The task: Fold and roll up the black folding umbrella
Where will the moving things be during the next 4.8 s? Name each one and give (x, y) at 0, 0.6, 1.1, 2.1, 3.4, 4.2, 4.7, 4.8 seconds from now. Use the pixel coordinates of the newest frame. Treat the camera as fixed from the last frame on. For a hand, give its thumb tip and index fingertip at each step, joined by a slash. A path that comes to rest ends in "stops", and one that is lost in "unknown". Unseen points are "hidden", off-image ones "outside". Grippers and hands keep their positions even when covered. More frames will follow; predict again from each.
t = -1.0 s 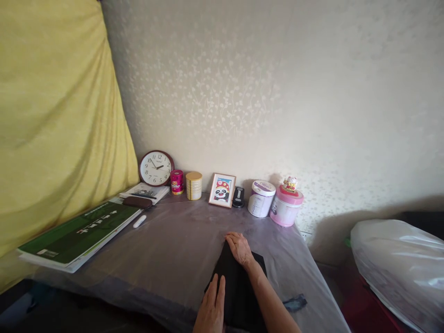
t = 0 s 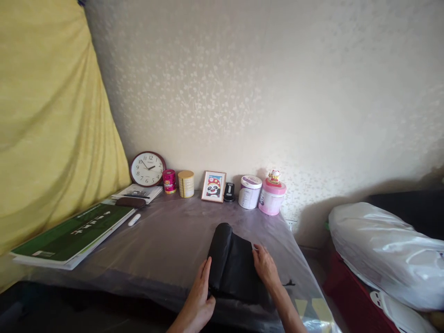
black folding umbrella: (232, 266) (232, 265) (229, 267) (229, 263) (230, 266) (228, 265) (223, 266) (223, 267)
left hand: (207, 300)/(210, 258) (209, 304)/(212, 259) (208, 309)/(214, 262) (215, 302)/(218, 266) (211, 299)/(213, 262) (208, 310)/(212, 263) (208, 309)/(211, 267) (209, 308)/(210, 268)
right hand: (253, 252)/(250, 247) (251, 246)/(249, 249) (231, 230)/(229, 235) (211, 246)/(207, 253) (255, 244)/(250, 250) (231, 236)/(230, 239) (217, 237)/(218, 234) (215, 239)/(214, 238)

